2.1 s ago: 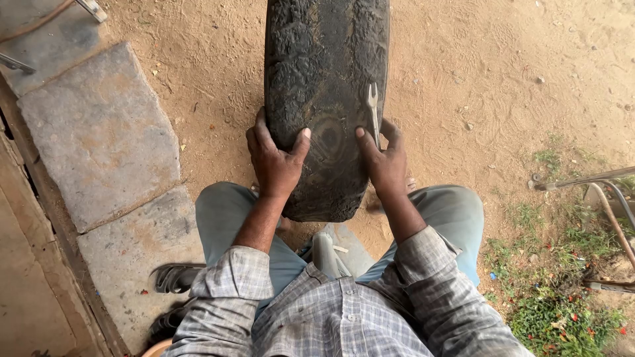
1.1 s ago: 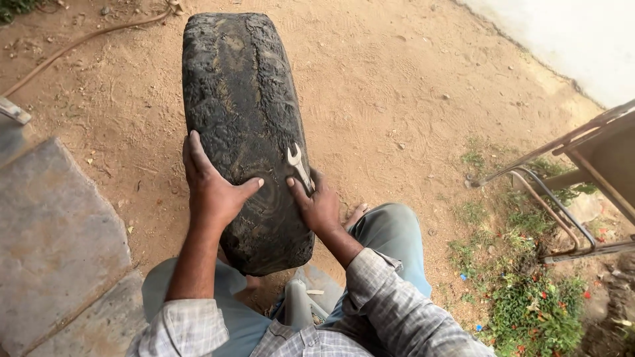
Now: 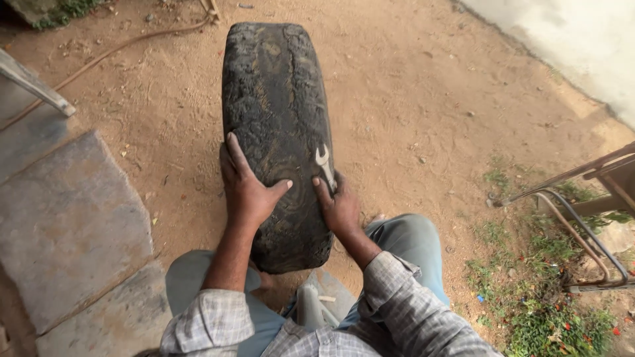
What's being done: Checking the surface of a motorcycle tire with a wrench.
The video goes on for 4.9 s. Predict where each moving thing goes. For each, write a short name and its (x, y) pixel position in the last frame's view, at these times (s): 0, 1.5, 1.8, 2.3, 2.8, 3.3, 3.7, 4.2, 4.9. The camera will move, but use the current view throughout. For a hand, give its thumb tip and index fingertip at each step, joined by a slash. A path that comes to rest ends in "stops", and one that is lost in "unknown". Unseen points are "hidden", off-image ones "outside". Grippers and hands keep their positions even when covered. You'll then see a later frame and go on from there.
silver open-end wrench: (330, 178) (396, 199) (342, 216) (344, 201) (335, 185) (288, 165) (317, 163) (348, 151) (327, 186)
left hand: (290, 183)/(227, 135) (283, 198)/(221, 172) (281, 198)/(223, 174) (273, 218)/(223, 196) (275, 221)/(229, 198) stops
right hand: (316, 180)/(336, 171) (375, 205)/(359, 208) (336, 226)/(334, 230) (344, 220)/(343, 221) (331, 201)/(327, 191) (296, 195)/(298, 178) (316, 188)/(319, 171) (345, 178)/(348, 164) (327, 209)/(333, 210)

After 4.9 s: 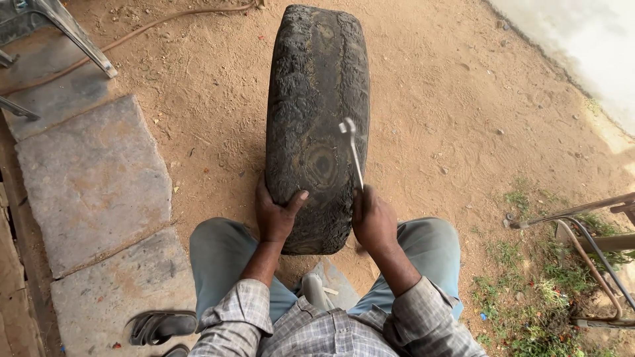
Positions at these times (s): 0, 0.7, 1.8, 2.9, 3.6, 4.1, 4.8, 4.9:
silver open-end wrench: (358, 174) (332, 176) (373, 189) (336, 195) (330, 207) (352, 211) (375, 206) (382, 211)
left hand: (306, 194)/(263, 170) (306, 192)/(262, 169) (305, 190)/(263, 166) (305, 211)/(266, 179) (308, 210)/(267, 182) (307, 209)/(267, 181) (307, 205)/(267, 180) (309, 204)/(267, 180)
right hand: (355, 195)/(361, 197) (330, 196)/(336, 195) (368, 206)/(372, 205) (338, 216)/(344, 214) (333, 218)/(339, 216) (354, 221)/(360, 221) (372, 222)/(377, 226) (377, 220)/(380, 223)

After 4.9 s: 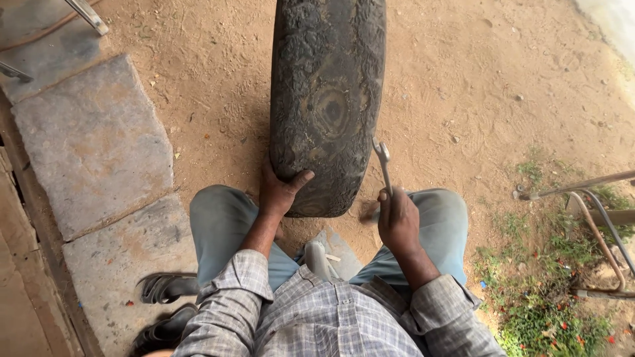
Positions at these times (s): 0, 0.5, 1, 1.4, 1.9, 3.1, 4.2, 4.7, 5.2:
silver open-end wrench: (387, 183) (370, 182) (338, 174) (329, 183) (355, 184) (364, 199) (332, 192) (352, 192) (377, 202)
left hand: (310, 176)/(268, 151) (312, 173)/(269, 148) (307, 179)/(267, 151) (306, 183)/(268, 158) (308, 181)/(268, 158) (302, 181)/(272, 159) (314, 190)/(267, 159) stops
right hand: (381, 194)/(384, 196) (370, 199)/(374, 197) (344, 193)/(352, 193) (337, 195)/(343, 191) (362, 198)/(367, 197) (364, 202)/(370, 200) (336, 200)/(348, 203) (355, 195)/(365, 198) (370, 189)/(380, 201)

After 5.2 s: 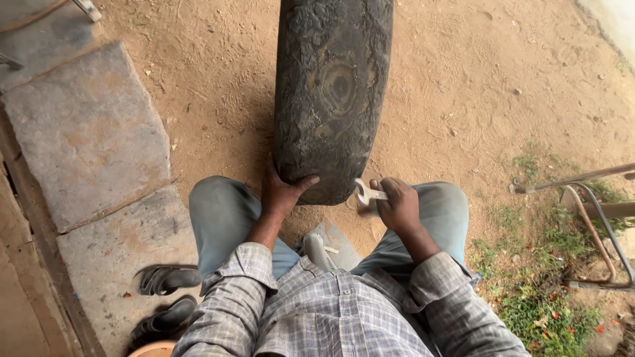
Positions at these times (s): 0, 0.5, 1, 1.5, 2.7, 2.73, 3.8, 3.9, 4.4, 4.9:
silver open-end wrench: (381, 195) (374, 182) (330, 174) (302, 177) (307, 184) (307, 175) (351, 179) (363, 184) (326, 175) (318, 167)
left hand: (316, 181)/(270, 153) (315, 181)/(274, 152) (325, 191)/(300, 183) (307, 181)/(311, 178) (309, 184)/(311, 189) (310, 185)/(311, 189) (344, 189)/(339, 195) (354, 194)/(348, 192) (324, 185)/(319, 191) (322, 175)/(320, 188)
right hand: (374, 183)/(384, 194) (370, 183)/(375, 193) (339, 196)/(340, 197) (376, 186)/(378, 179) (382, 185)/(383, 183) stops

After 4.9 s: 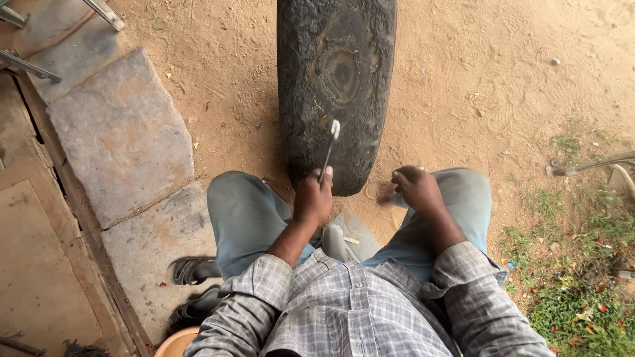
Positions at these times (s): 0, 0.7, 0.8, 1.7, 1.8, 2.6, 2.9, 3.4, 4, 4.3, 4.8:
worn black tire: (335, 74) (335, 74) (335, 74) (341, 65) (359, 58) (330, 85) (332, 84) (333, 79) (332, 88) (331, 89) (328, 73)
silver open-end wrench: (326, 162) (252, 138) (251, 135) (258, 111) (265, 101) (246, 131) (287, 124) (289, 121) (286, 124) (287, 124) (302, 121)
left hand: (331, 170)/(330, 183) (261, 138)/(271, 143) (263, 133)/(274, 136) (272, 120)/(292, 121) (275, 108)/(294, 111) (265, 137)/(275, 141) (298, 140)/(298, 148) (300, 132)/(298, 141) (295, 138)/(291, 142) (296, 137)/(291, 143) (312, 132)/(310, 134)
right hand: (394, 174)/(395, 173) (397, 132)/(391, 139) (396, 119)/(382, 130) (408, 79)/(371, 83) (439, 87)/(399, 86) (362, 160)/(389, 129) (365, 160)/(389, 129) (368, 163)/(389, 131) (367, 160)/(389, 130) (366, 163)/(386, 133) (359, 139)/(396, 98)

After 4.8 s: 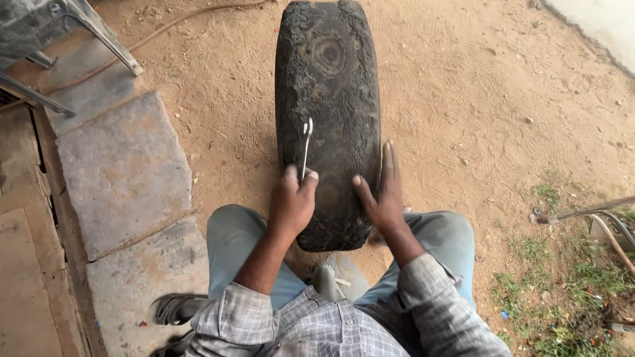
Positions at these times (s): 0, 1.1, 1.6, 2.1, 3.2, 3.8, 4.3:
silver open-end wrench: (305, 164) (319, 187) (328, 188) (345, 177) (347, 177) (313, 178) (297, 195)
left hand: (313, 174)/(311, 176) (329, 200)/(330, 204) (330, 198)/(330, 202) (345, 195)/(341, 202) (353, 202)/(347, 217) (326, 200)/(326, 215) (311, 212)/(313, 218)

